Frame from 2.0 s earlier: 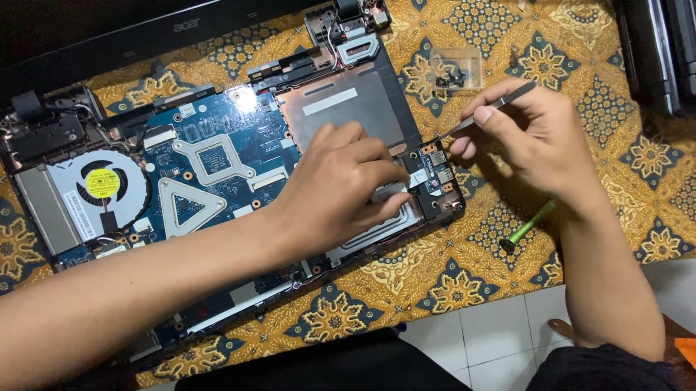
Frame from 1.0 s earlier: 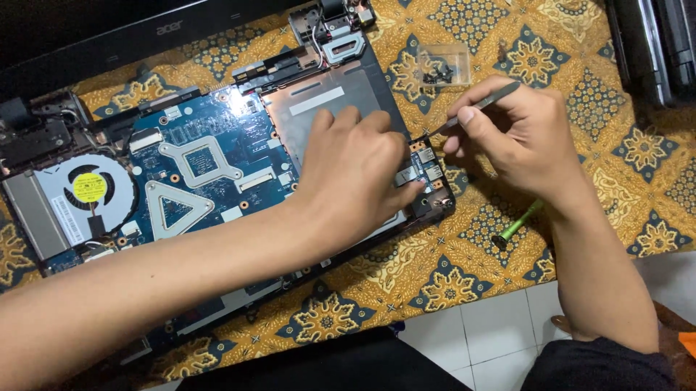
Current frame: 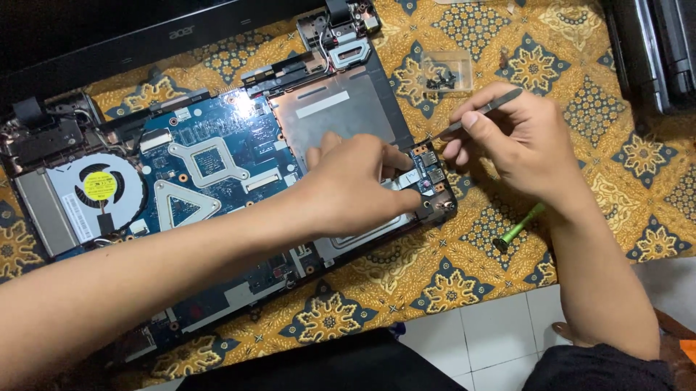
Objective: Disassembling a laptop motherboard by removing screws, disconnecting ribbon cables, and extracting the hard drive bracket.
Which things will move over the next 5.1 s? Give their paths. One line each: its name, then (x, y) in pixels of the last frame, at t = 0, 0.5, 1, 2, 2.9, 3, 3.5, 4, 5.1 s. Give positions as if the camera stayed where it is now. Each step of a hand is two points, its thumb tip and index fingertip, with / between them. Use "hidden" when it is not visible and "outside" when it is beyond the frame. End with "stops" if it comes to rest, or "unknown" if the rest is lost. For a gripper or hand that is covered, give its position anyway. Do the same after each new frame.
metal tweezers: (470, 117) (472, 121) (471, 116) (509, 139) (505, 179) (507, 182) (510, 189) (507, 186) (598, 127)
small USB board with white ribbon cable: (425, 169) (426, 170) (425, 170) (424, 171) (427, 168) (427, 168) (428, 168) (428, 169) (405, 132)
left hand: (418, 197)/(410, 169) (420, 202)/(408, 167) (421, 206)/(411, 167) (417, 200)/(408, 166) (415, 192)/(408, 164) (415, 191)/(408, 164) (417, 193)/(410, 164) (416, 193)/(410, 164) (399, 114)/(403, 124)
right hand: (460, 116)/(454, 121) (465, 123)/(457, 122) (461, 113)/(455, 118) (499, 140)/(491, 147) (498, 176)/(487, 177) (498, 179)/(488, 178) (501, 186)/(488, 184) (497, 181)/(484, 181) (589, 121)/(568, 123)

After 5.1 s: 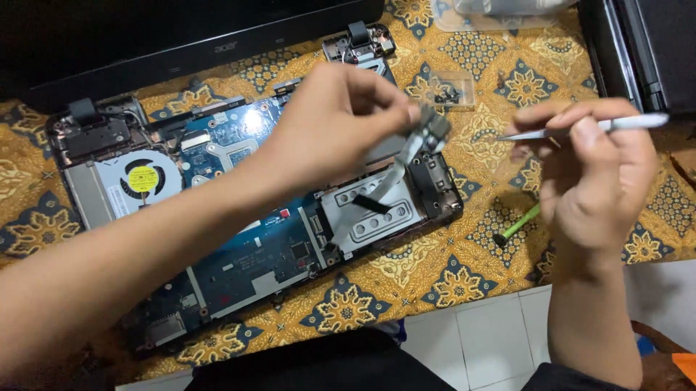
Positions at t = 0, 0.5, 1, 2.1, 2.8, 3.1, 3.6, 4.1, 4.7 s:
metal tweezers: (582, 128) (506, 49) (455, 151) (412, 171) (416, 174) (397, 194) (401, 193) (394, 188) hidden
small USB board with white ribbon cable: (422, 133) (370, 37) (370, 185) (347, 191) (332, 189) (329, 187) (331, 196) (327, 188) (313, 185)
left hand: (419, 115)/(421, 124) (334, 55)/(329, 44) (342, 205)/(323, 208) (265, 128)/(288, 109) (301, 178)/(300, 130) (302, 181)/(301, 136) (307, 185)/(312, 164) (307, 197)/(303, 126) (306, 194)/(270, 127)
right hand: (575, 123)/(558, 126) (473, 60)/(436, 80) (418, 189)/(405, 181) (371, 205)/(375, 204) (365, 204)/(369, 196) (335, 212)/(341, 189) (340, 215)/(347, 208) (339, 214)/(343, 206) (326, 212)/(326, 203)

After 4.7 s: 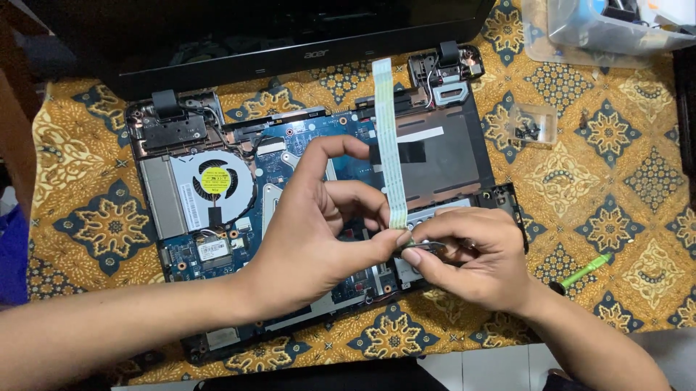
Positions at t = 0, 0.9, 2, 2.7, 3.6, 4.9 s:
metal tweezers: hidden hidden hidden (618, 264) hidden outside
small USB board with white ribbon cable: (402, 226) (415, 239) (445, 199) (532, 234) (601, 115) outside
left hand: (402, 240)/(370, 161) (350, 150)/(348, 175) (354, 205)/(357, 195) (351, 320)/(370, 317) (372, 195)/(369, 199) (343, 164)/(348, 147)
right hand: (407, 253)/(407, 241) (434, 271)/(441, 261) (480, 215)/(478, 205) (563, 203)/(584, 182) (629, 124)/(623, 115) outside

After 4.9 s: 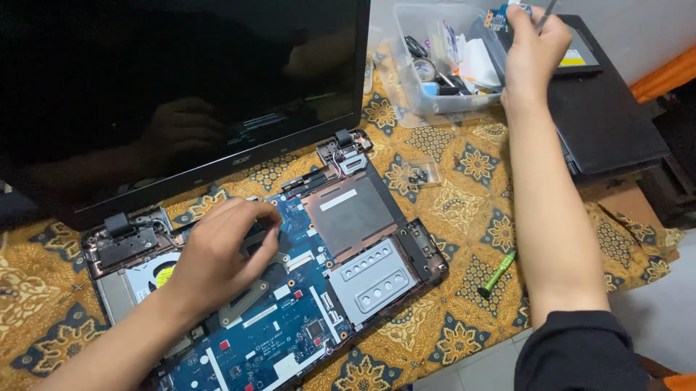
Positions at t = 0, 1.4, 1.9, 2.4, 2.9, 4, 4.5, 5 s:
small USB board with white ribbon cable: (500, 18) (570, 64) (573, 65) (567, 54) (558, 64) (552, 81) stops
right hand: (517, 7)/(530, 33) (550, 73)/(575, 92) (545, 79)/(587, 85) (540, 69)/(583, 75) (547, 76)/(572, 78) (495, 80)/(503, 85) (425, 166)/(421, 167) (429, 168)/(427, 167)

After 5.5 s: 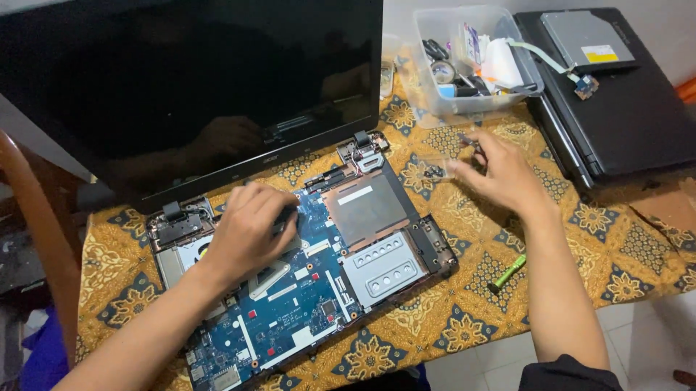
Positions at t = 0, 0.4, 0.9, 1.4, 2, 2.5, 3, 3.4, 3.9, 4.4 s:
metal tweezers: (470, 141) (480, 155) (462, 142) (428, 194) (431, 201) (417, 206) (407, 184) (397, 179) (403, 171) (409, 173)
opened Acer laptop with exposed motherboard: (285, 204) (285, 204) (284, 210) (282, 213) (282, 217) (281, 227) (280, 233) (276, 231) (285, 221) (287, 224)
small clear box of screws: (438, 171) (459, 161) (455, 153) (395, 145) stops
left hand: (295, 218)/(299, 205) (266, 203)/(267, 183) (143, 180)/(93, 177) (121, 180)/(114, 205) (117, 179)/(124, 172) (116, 184)/(112, 168) (117, 190)/(112, 176) (108, 192)/(96, 190) (116, 179)/(122, 178) (117, 186)/(112, 167)
right hand: (457, 169)/(464, 149) (451, 178)/(466, 150) (454, 153)/(458, 163) (409, 198)/(424, 213) (417, 213)/(426, 224) (409, 217)/(435, 226) (386, 204)/(407, 199) (389, 193)/(412, 204) (393, 185)/(413, 196) (399, 189)/(432, 184)

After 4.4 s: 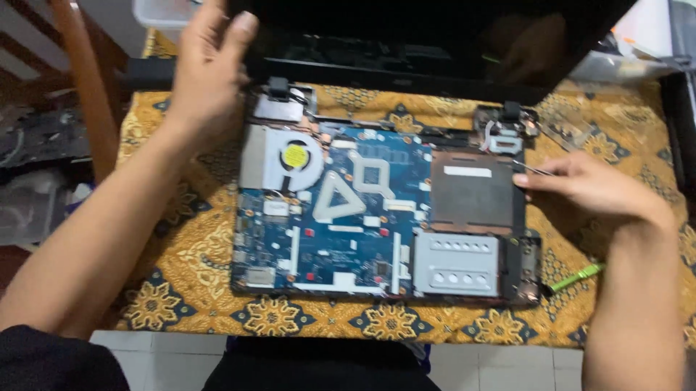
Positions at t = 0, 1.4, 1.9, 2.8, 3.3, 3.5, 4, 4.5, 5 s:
metal tweezers: (537, 171) (569, 182) (582, 219) (551, 194) stops
green screwdriver: (574, 278) (574, 278) (574, 278) (554, 221) (494, 175) (493, 171) (469, 208) (456, 220) (435, 230)
left hand: (248, 19)/outside (253, 27)/(251, 19) (304, 103)/(286, 80) (372, 302)/(409, 249) (371, 294)/(394, 243) (374, 295)/(400, 243) (372, 305)/(397, 243) (374, 299)/(393, 235) (377, 294)/(392, 233)
right hand: (514, 181)/(559, 196) (563, 174)/(548, 195) (607, 252)/(596, 227) (535, 228)/(589, 199) (482, 181)/(518, 135) (481, 183)/(515, 135) (459, 222)/(488, 186) (444, 234)/(471, 206) (422, 239)/(444, 227)

